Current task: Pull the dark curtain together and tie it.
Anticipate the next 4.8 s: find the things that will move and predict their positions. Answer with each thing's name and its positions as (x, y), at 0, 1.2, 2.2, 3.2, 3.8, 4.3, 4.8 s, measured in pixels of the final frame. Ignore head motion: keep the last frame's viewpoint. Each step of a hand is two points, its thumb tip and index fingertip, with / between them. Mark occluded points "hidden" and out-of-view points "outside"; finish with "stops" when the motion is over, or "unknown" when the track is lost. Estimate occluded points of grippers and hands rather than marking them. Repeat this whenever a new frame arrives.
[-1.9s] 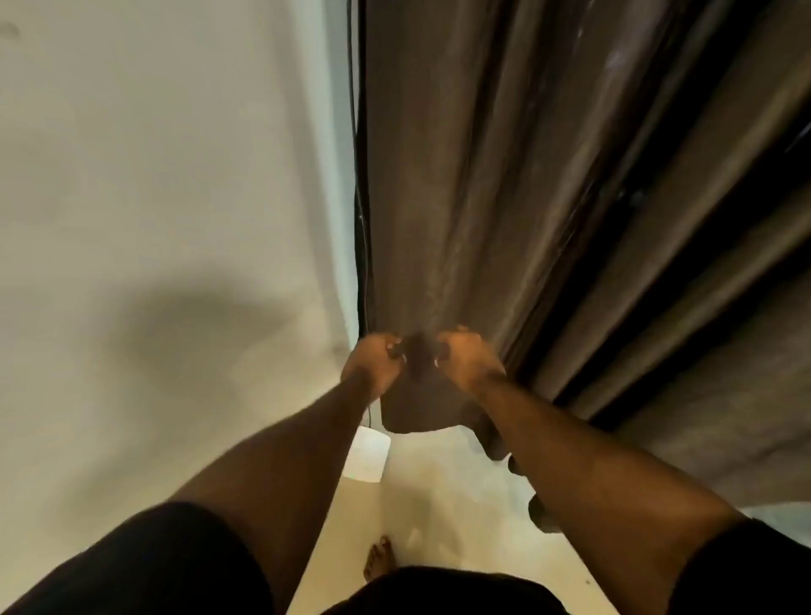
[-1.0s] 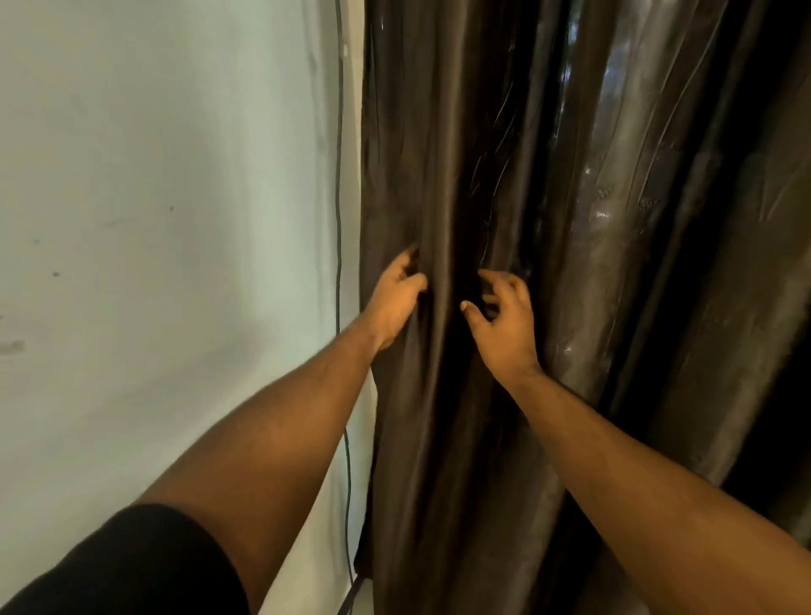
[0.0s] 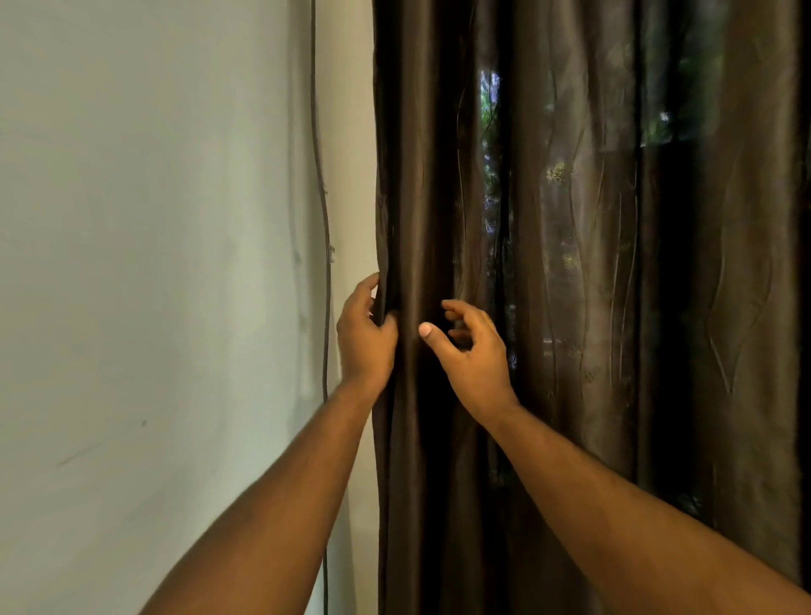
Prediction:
dark brown curtain: (532, 311) (713, 272) (643, 250) (622, 234) (656, 218) (608, 214) (515, 175)
left hand: (397, 304)/(385, 270) (683, 260)/(681, 251) (562, 239)/(562, 241) (531, 191)/(521, 217) (556, 201)/(562, 208) (534, 203)/(537, 218) (411, 191)/(415, 203)
right hand: (424, 324)/(441, 298) (704, 284)/(693, 277) (594, 211)/(610, 211) (525, 240)/(510, 232) (741, 166)/(785, 111) (615, 173)/(612, 171) (441, 170)/(431, 172)

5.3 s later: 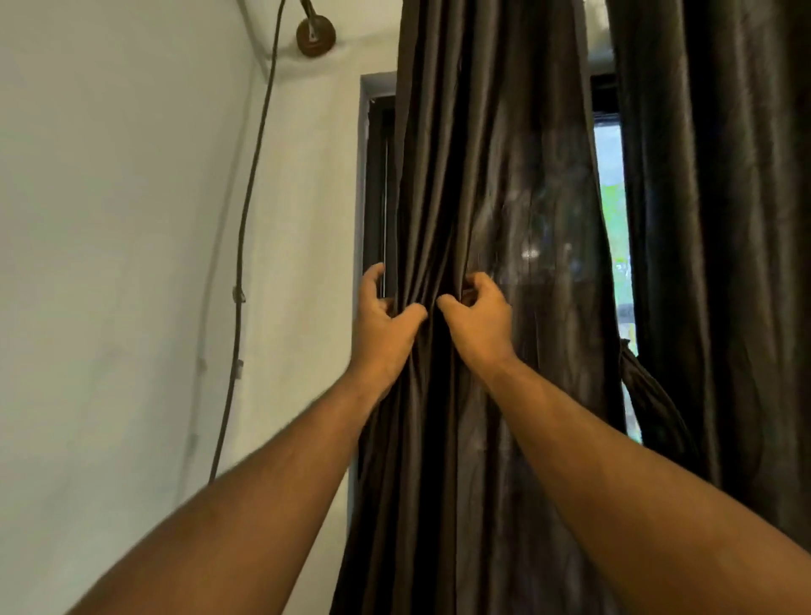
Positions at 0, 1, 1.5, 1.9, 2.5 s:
dark brown curtain: (488, 279) (510, 335) (521, 272) (462, 273) (385, 290)
left hand: (424, 304)/(385, 262) (457, 276)/(462, 289) (485, 237)/(479, 250) (446, 219)/(431, 182) (378, 247)/(377, 214)
right hand: (444, 295)/(449, 286) (495, 287)/(493, 280) (572, 249)/(571, 230) (455, 222)/(442, 231) (385, 248)/(375, 241)

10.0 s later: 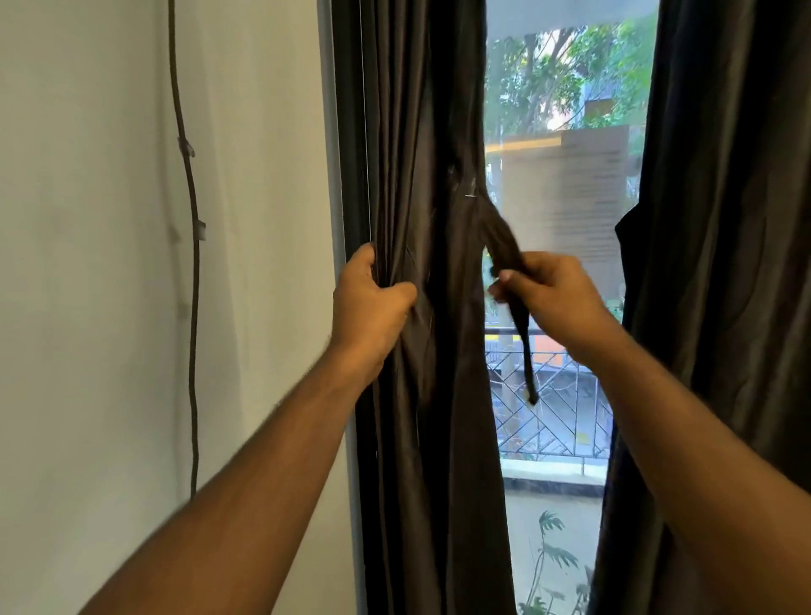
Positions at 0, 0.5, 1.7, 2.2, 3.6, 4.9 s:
dark brown curtain: (433, 304) (443, 306) (438, 318) (433, 328) (434, 316) (422, 295)
dark fabric tie strap: (514, 292) (480, 281) (481, 292) (460, 282) (460, 282) (442, 297)
left hand: (408, 291)/(406, 252) (448, 312)/(426, 267) (420, 324)/(396, 275) (415, 331)/(398, 298) (388, 334)/(392, 323) (422, 246)/(428, 229)
right hand: (503, 275)/(493, 279) (454, 302)/(450, 298) (449, 339)/(446, 325) (428, 339)/(428, 331) (435, 349)/(441, 359) (408, 358)/(408, 353)

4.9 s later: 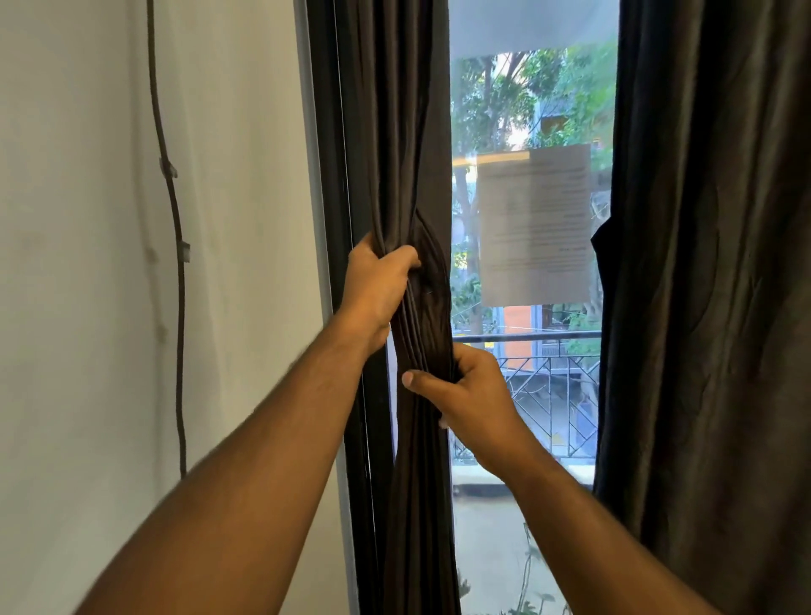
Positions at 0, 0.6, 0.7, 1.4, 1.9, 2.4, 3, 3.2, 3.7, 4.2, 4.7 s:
dark brown curtain: (418, 311) (410, 291) (409, 286) (410, 271) (426, 270) (431, 295) (435, 280) (440, 250) (449, 254) (443, 258) (421, 259)
dark fabric tie strap: (435, 311) (430, 311) (429, 319) (428, 321) (389, 315) (375, 280) (392, 215) (404, 202) (407, 190) (404, 190) (387, 187)
left hand: (415, 263)/(420, 247) (412, 269)/(398, 235) (411, 269)/(397, 246) (396, 267)/(376, 232) (408, 256)/(412, 251) (399, 248)/(414, 241) (385, 221)/(408, 232) (395, 211)/(409, 237) (405, 204)/(420, 227) (393, 205)/(410, 229) (366, 205)/(374, 202)
right hand: (407, 373)/(409, 367) (422, 265)/(418, 264) (421, 257)/(415, 260) (421, 258)/(418, 234) (443, 236)/(463, 208) (393, 230)/(381, 186) (439, 233)/(436, 224) (486, 212)/(492, 182) (442, 261)/(432, 269) (433, 257)/(444, 282) (461, 227)/(449, 208)

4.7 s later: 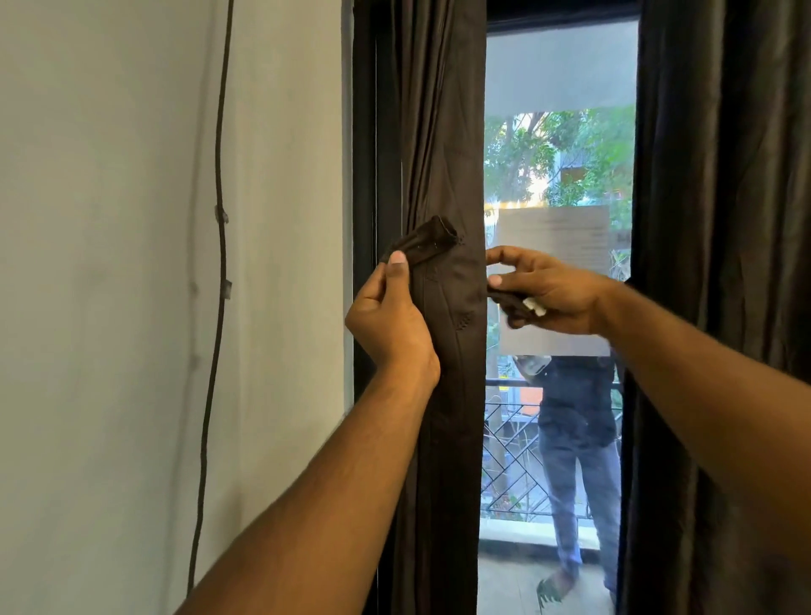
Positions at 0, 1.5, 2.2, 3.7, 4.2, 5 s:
dark brown curtain: (446, 311) (434, 293) (437, 279) (437, 309) (446, 291) (523, 167)
dark fabric tie strap: (418, 243) (404, 243) (427, 231) (412, 281) (447, 269) (509, 270)
dark brown curtain: (722, 266) (722, 266) (722, 266) (722, 266) (722, 266) outside
left hand: (398, 258)/(406, 256) (398, 278)/(395, 247) (433, 250)/(419, 252) (416, 291)/(408, 269) (434, 268)/(443, 184) (754, 111)/(739, 62)
right hand: (485, 283)/(474, 264) (422, 255)/(401, 238) (440, 238)/(428, 219) (421, 281)/(418, 270) (478, 284)/(475, 242) (797, 177)/(776, 117)

